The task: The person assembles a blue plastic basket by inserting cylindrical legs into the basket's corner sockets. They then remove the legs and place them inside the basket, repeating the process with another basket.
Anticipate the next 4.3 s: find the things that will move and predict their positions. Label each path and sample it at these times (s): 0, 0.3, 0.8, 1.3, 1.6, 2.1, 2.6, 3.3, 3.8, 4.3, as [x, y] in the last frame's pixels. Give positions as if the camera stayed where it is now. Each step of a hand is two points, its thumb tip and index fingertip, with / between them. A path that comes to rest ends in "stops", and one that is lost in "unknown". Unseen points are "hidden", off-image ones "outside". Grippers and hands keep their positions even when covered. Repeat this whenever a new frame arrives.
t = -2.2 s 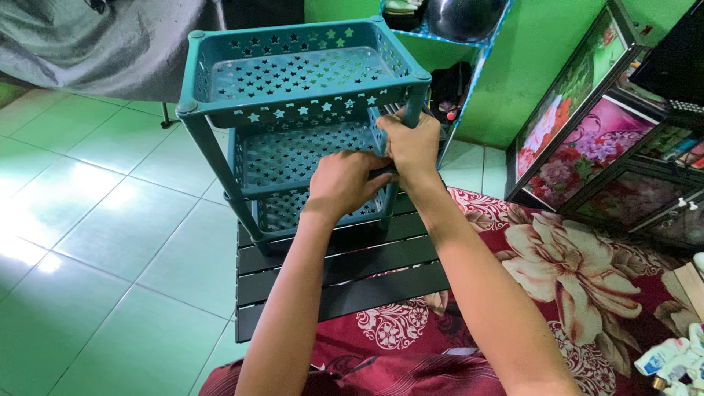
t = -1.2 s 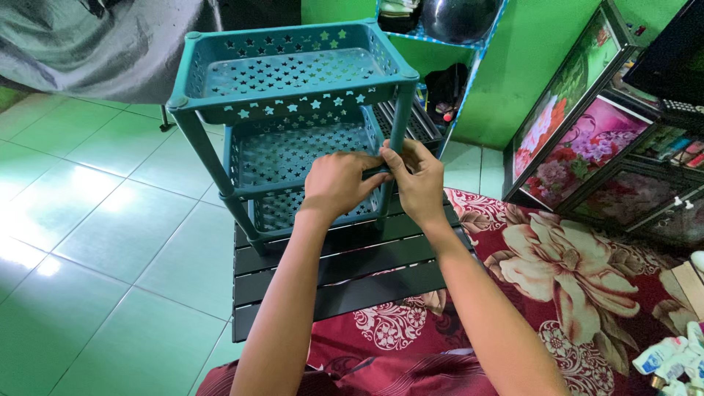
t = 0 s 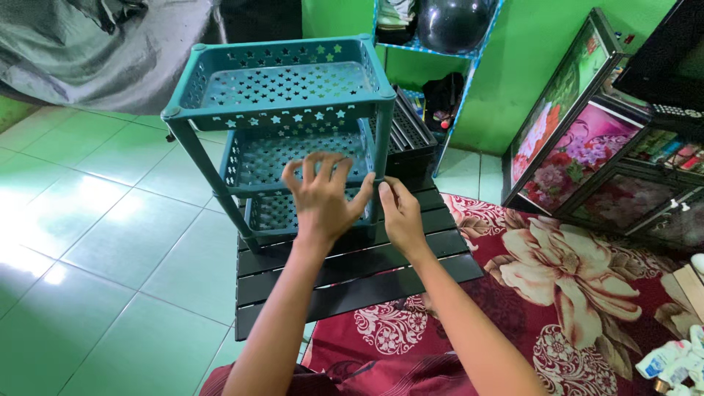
blue plastic basket tray: [282, 84] [274, 87] [257, 94] [301, 87] [300, 92] [309, 79] [311, 74] [456, 49] [486, 97] [479, 143]
two-tier blue plastic rack: [295, 165] [290, 173] [279, 177] [311, 180] [311, 179] [316, 170] [312, 170] [307, 161] [291, 153] [275, 120]
blue cylindrical leg: hidden hidden [366, 119] [386, 141] [385, 144] [395, 129] [396, 125] [522, 133] [558, 179] [544, 211]
left hand: [369, 177]/[349, 164] [337, 183]/[335, 190] [300, 190]/[289, 208] [264, 180]/[269, 177] [354, 235]/[352, 213] [367, 198]/[360, 173] [364, 200]/[361, 168] [304, 256]/[288, 220] [302, 244]/[289, 221] [296, 202]/[284, 183]
right hand: [382, 186]/[374, 180] [368, 205]/[363, 203] [375, 158]/[385, 138] [368, 157]/[373, 157] [369, 148]/[381, 144] [375, 131]/[377, 139] [377, 126]/[378, 130] [506, 120]/[513, 136] [545, 166]/[552, 176] [534, 197]/[539, 208]

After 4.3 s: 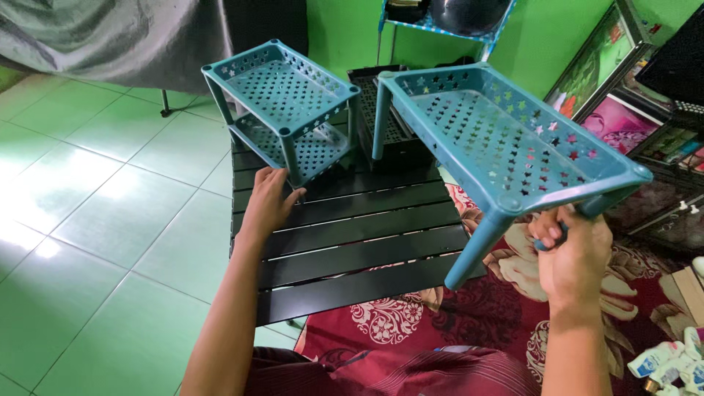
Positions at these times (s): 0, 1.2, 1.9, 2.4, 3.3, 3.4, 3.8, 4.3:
blue plastic basket tray: [506, 141] [412, 181] [405, 191] [412, 192] [406, 199] [406, 199] [412, 212] [387, 223]
blue cylindrical leg: [574, 220] [484, 241] [480, 246] [491, 244] [486, 217] [486, 217] [497, 236] [471, 243]
blue cylindrical leg: hidden [342, 234] [342, 251] [349, 244] [354, 219] [354, 219] [356, 233] [327, 249]
left hand: [303, 192]/[291, 172] [338, 217]/[326, 160] [305, 160]/[295, 146] [333, 179]/[312, 170] [305, 168]/[311, 156] [308, 168]/[313, 154] [318, 157]/[313, 152] [300, 158]/[297, 143]
right hand: [563, 204]/[568, 215] [478, 227]/[477, 236] [479, 232]/[461, 236] [488, 233]/[477, 242] [518, 200]/[497, 224] [518, 204]/[479, 213] [520, 226]/[496, 232] [496, 237]/[467, 242]

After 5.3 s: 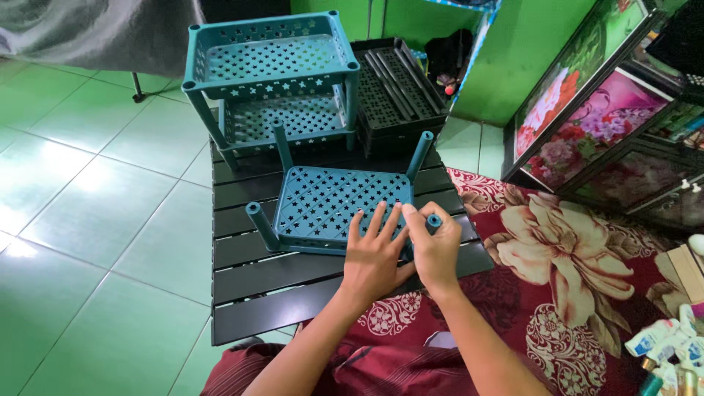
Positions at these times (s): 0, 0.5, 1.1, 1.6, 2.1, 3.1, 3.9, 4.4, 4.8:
left hand: [415, 259]/[409, 218] [420, 257]/[406, 222] [423, 255]/[413, 214] [424, 254]/[413, 215] [412, 256]/[409, 215] [407, 247]/[413, 216] [419, 255]/[409, 220] stops
right hand: [410, 210]/[414, 231] [395, 220]/[417, 238] [419, 220]/[441, 220] [415, 218]/[430, 214] [418, 205]/[413, 228] [393, 217]/[415, 219] [395, 215]/[416, 234] [421, 225]/[445, 223] [426, 236]/[432, 221]

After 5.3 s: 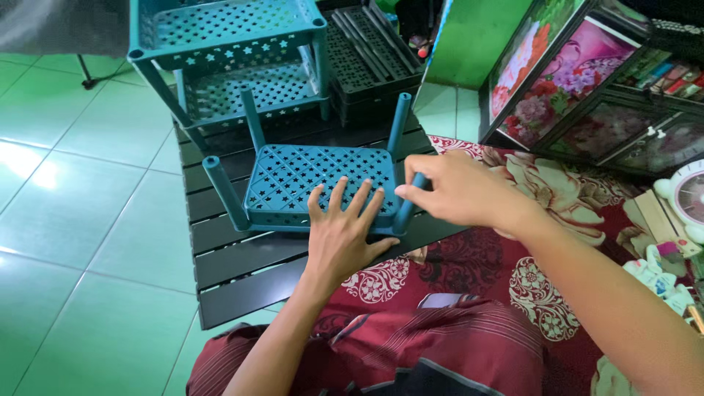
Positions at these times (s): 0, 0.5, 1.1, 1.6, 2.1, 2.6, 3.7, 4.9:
blue plastic basket tray: [321, 185] [312, 191] [313, 185] [312, 187] [312, 188] [306, 197] [290, 208] [294, 219]
blue cylindrical leg: [409, 201] [405, 197] [403, 185] [400, 186] [400, 181] [403, 175] [285, 27] [239, 30]
blue cylindrical leg: [224, 192] [214, 195] [214, 178] [209, 181] [210, 177] [203, 182] [201, 241] [188, 196]
left hand: [389, 241]/[378, 192] [360, 221]/[370, 197] [360, 230]/[372, 193] [356, 227]/[371, 190] [360, 221]/[371, 189] [356, 219]/[369, 192] [345, 241]/[349, 207] [337, 252]/[347, 234]
right hand: [400, 194]/[415, 188] [386, 167]/[395, 191] [393, 179]/[412, 173] [403, 179]/[401, 163] [402, 186]/[387, 176] [400, 189]/[397, 170] [317, 51]/[323, 31] [389, 172]/[385, 155]

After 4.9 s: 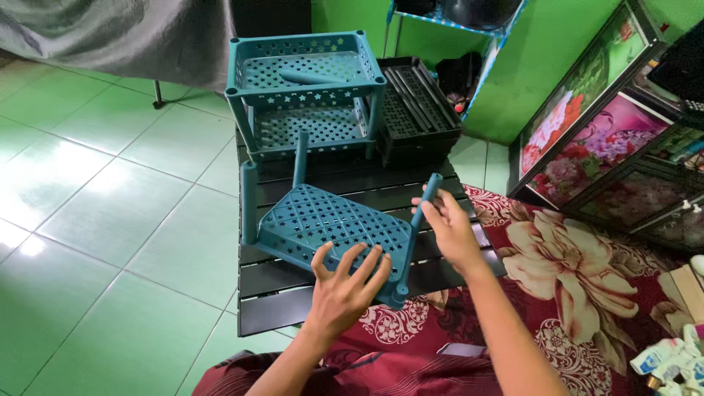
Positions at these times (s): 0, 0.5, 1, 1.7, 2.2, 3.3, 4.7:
blue plastic basket tray: [336, 236] [331, 239] [366, 211] [359, 216] [361, 213] [343, 185] [339, 192]
blue cylindrical leg: [249, 202] [269, 151] [303, 141] [360, 117] [432, 134] [440, 152] [434, 164]
left hand: [374, 273]/[386, 257] [379, 271]/[398, 248] [432, 231]/[450, 206] [362, 250]/[396, 231] [332, 223]/[370, 209] [391, 143]/[369, 133] [394, 145]/[380, 150]
right hand: [427, 205]/[424, 190] [431, 234]/[426, 224] [463, 212]/[452, 199] [443, 226]/[427, 229] [443, 208]/[442, 195] [421, 220]/[427, 210] [428, 153]/[421, 176]

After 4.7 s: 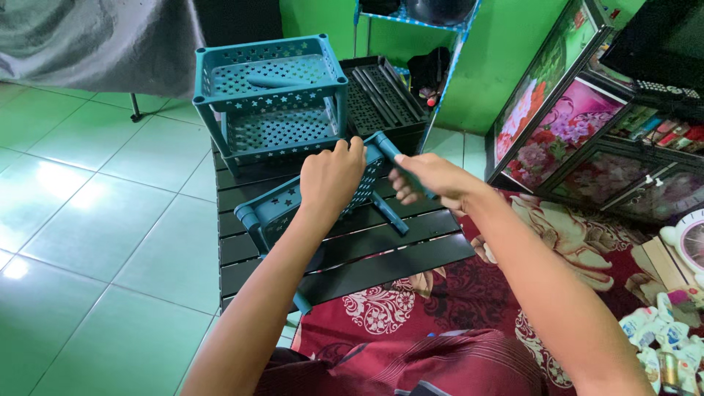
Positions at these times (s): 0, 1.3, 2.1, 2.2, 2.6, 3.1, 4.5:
right hand: [398, 154]/[394, 177] [409, 148]/[397, 165] [413, 172]/[409, 182] [411, 176]/[410, 179] [409, 175]/[411, 178] [412, 175]/[405, 183] [413, 172]/[413, 178]

